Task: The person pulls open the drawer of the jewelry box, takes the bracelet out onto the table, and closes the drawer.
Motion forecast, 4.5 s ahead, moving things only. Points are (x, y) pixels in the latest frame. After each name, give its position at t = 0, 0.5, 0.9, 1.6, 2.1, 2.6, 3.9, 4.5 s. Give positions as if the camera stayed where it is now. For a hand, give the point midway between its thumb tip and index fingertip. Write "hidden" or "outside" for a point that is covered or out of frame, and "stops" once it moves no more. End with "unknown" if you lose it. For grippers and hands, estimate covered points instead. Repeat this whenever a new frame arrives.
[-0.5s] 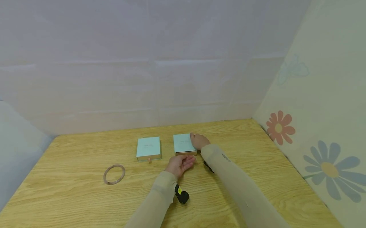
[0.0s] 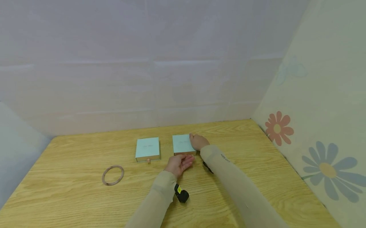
left hand: (190, 154) (189, 155) (189, 159) (179, 165) (170, 166) (165, 166) (148, 165) (145, 165)
right hand: (196, 137) (196, 137) (196, 136) (197, 136) (199, 140) (199, 135) (175, 137) (170, 139)

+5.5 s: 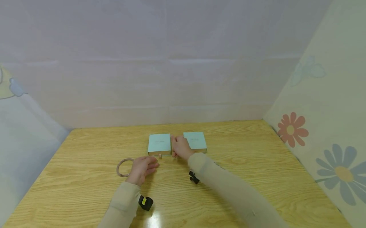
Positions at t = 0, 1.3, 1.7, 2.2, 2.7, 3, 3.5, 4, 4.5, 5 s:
left hand: (157, 159) (163, 158) (165, 157) (165, 156) (166, 157) (166, 158) (167, 158) (166, 161) (166, 162) (166, 164)

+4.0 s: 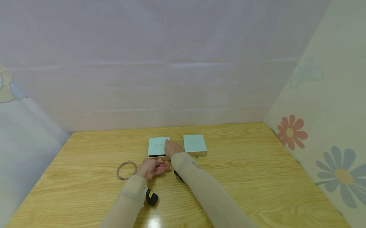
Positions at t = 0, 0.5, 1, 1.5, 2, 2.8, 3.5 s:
left hand: (166, 163) (166, 165) (166, 166) (166, 167) (166, 168) (166, 170) (166, 172)

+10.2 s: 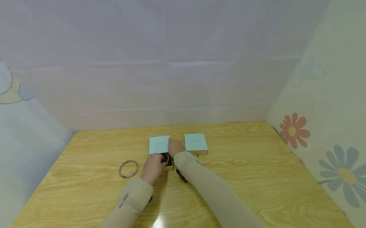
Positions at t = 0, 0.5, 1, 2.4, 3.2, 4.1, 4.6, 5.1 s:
pale purple bangle bracelet: (161, 159) (161, 158) (161, 158) (161, 158) (159, 156) (153, 156) stops
left hand: (169, 163) (169, 166) (169, 165) (168, 165) (166, 161) (154, 153) (151, 153) (148, 154)

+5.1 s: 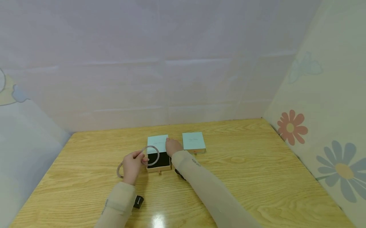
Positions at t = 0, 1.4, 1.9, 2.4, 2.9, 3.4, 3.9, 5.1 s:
pale purple bangle bracelet: (150, 156) (138, 152) (136, 152) (136, 152) (137, 152) (136, 151) (134, 151) (126, 151)
left hand: (145, 154) (134, 155) (132, 155) (131, 154) (132, 153) (132, 152) (130, 152) (123, 151)

